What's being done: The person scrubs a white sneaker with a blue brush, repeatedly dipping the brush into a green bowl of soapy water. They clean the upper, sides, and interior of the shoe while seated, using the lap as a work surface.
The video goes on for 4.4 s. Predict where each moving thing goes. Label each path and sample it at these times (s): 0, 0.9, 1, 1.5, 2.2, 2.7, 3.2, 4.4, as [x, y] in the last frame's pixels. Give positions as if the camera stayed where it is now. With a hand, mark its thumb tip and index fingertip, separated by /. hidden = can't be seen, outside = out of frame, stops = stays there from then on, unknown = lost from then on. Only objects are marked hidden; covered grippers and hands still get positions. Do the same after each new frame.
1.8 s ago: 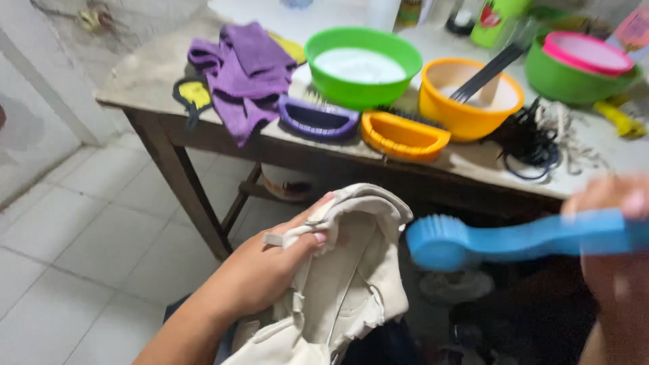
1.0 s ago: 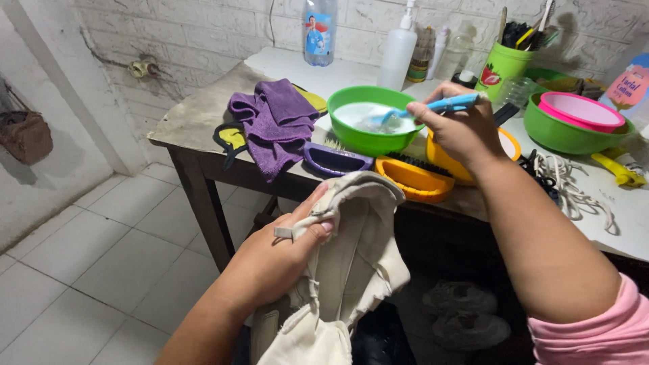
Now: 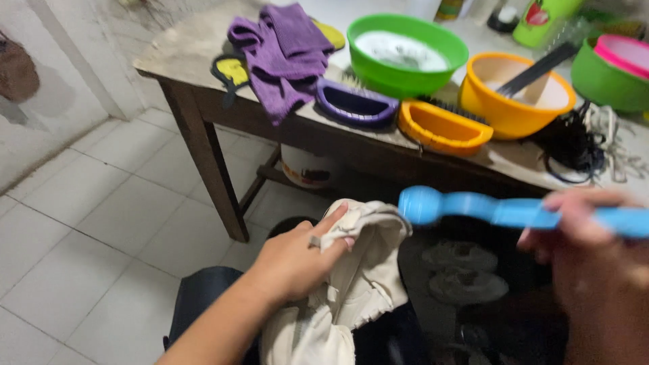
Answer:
white sneaker: [340, 289] [350, 323] [351, 323] [353, 324] [347, 321] [343, 320] [343, 320] [353, 317]
blue long-handled brush: [532, 214] [422, 306] [421, 306] [426, 304] [391, 325] [389, 316] [403, 303] [393, 307]
left hand: [349, 238]/[349, 203] [363, 284]/[370, 257] [361, 283]/[369, 255] [365, 290]/[370, 258] [351, 282]/[359, 253] [347, 283]/[356, 253] [347, 282]/[355, 253] [350, 291]/[351, 258]
right hand: [566, 206]/[555, 205] [424, 275]/[423, 294] [486, 247]/[472, 274] [499, 251]/[469, 286] [436, 267]/[422, 293] [414, 272]/[421, 297] [455, 248]/[444, 283] outside

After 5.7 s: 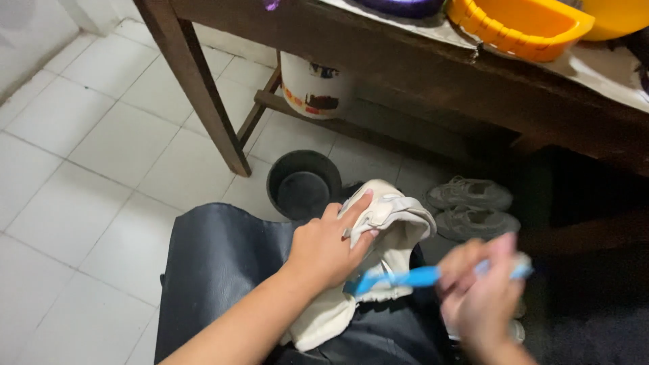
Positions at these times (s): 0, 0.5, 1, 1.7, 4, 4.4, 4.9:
white sneaker: [365, 266] [365, 268] [365, 267] [359, 262] [377, 116] [349, 75] [333, 115]
blue long-handled brush: [441, 275] [463, 270] [472, 270] [406, 272] outside outside outside
left hand: [373, 232]/[370, 194] [376, 236]/[373, 196] [372, 235]/[371, 195] [367, 227]/[367, 190] outside outside [323, 1]/outside
right hand: [509, 233]/[479, 278] [541, 230]/[518, 263] [547, 229]/[528, 257] [454, 231]/[434, 266] outside outside outside

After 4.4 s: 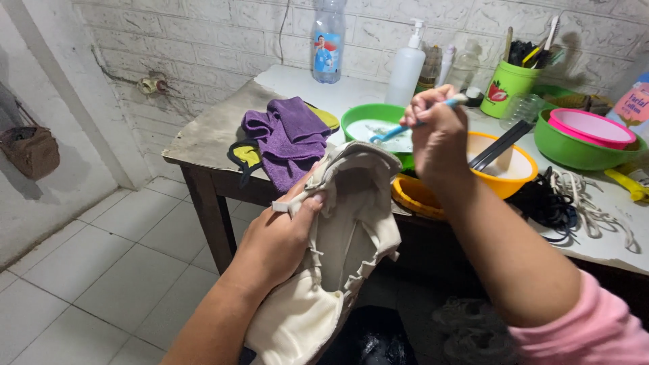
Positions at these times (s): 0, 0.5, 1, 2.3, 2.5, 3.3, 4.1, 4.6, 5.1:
white sneaker: [330, 253] [323, 274] outside outside outside outside outside outside outside
blue long-handled brush: [418, 120] [469, 109] hidden outside [431, 359] outside outside outside outside
left hand: [320, 195]/[320, 163] [314, 222]/[321, 188] [350, 320]/[350, 286] [356, 350]/[357, 319] [354, 350]/[355, 319] outside/[323, 314] outside/[357, 330] outside/[382, 335] outside/[377, 332]
right hand: [420, 111]/[438, 104] [509, 88]/[503, 99] unknown

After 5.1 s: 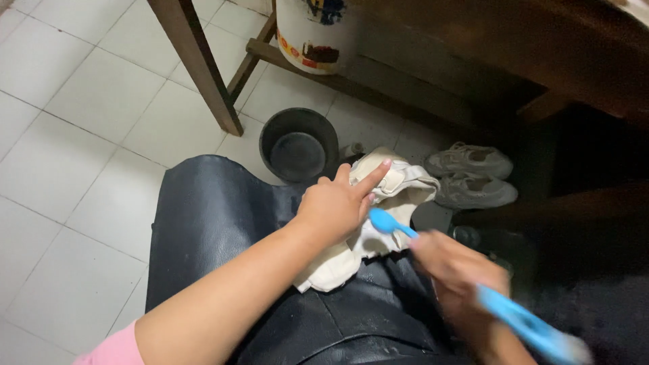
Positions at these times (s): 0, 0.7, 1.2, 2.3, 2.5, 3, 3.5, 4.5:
blue long-handled brush: [461, 279] [421, 270] [469, 279] [469, 291] [435, 267] [476, 265] [470, 244] [467, 236]
right hand: [468, 277]/[456, 292] [405, 262]/[414, 277] [449, 256]/[439, 286] [436, 252]/[438, 283] [422, 241]/[416, 261] [458, 233]/[434, 266] [424, 221]/[413, 252] [440, 197]/[430, 242]

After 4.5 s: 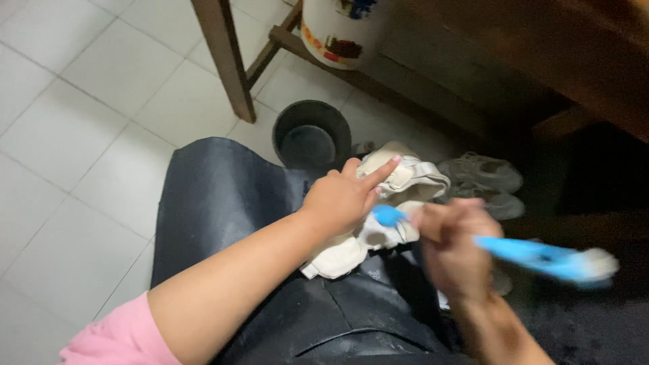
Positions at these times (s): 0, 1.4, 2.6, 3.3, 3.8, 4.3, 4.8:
white sneaker: [373, 213] [380, 218] [380, 218] [380, 217] [380, 210] outside outside
blue long-handled brush: [482, 243] [440, 237] [484, 242] [454, 232] [526, 202] hidden outside
left hand: [376, 190]/[395, 159] [382, 200]/[406, 164] [382, 202]/[407, 165] [380, 199]/[406, 164] [382, 184]/[402, 149] outside outside
right hand: [459, 202]/[443, 245] [501, 198]/[483, 231] [566, 210]/[541, 237] [566, 193]/[520, 225] outside/[619, 207] unknown

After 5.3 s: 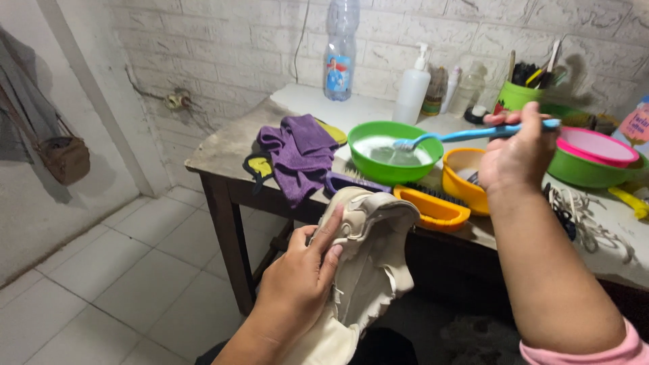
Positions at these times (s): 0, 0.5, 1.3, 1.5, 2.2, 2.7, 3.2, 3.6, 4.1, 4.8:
white sneaker: [350, 279] outside outside outside outside outside outside stops
blue long-handled brush: [477, 134] [494, 349] outside outside outside outside outside outside outside outside
left hand: [337, 248]/[342, 208] [370, 348]/[379, 310] outside/[395, 359] outside/[397, 358] outside/[399, 360] outside/[395, 358] outside/[402, 363] stops
right hand: [539, 104]/[532, 117] [574, 324]/[578, 345] outside [517, 361]/outside [473, 361]/outside [485, 360]/outside outside outside outside outside

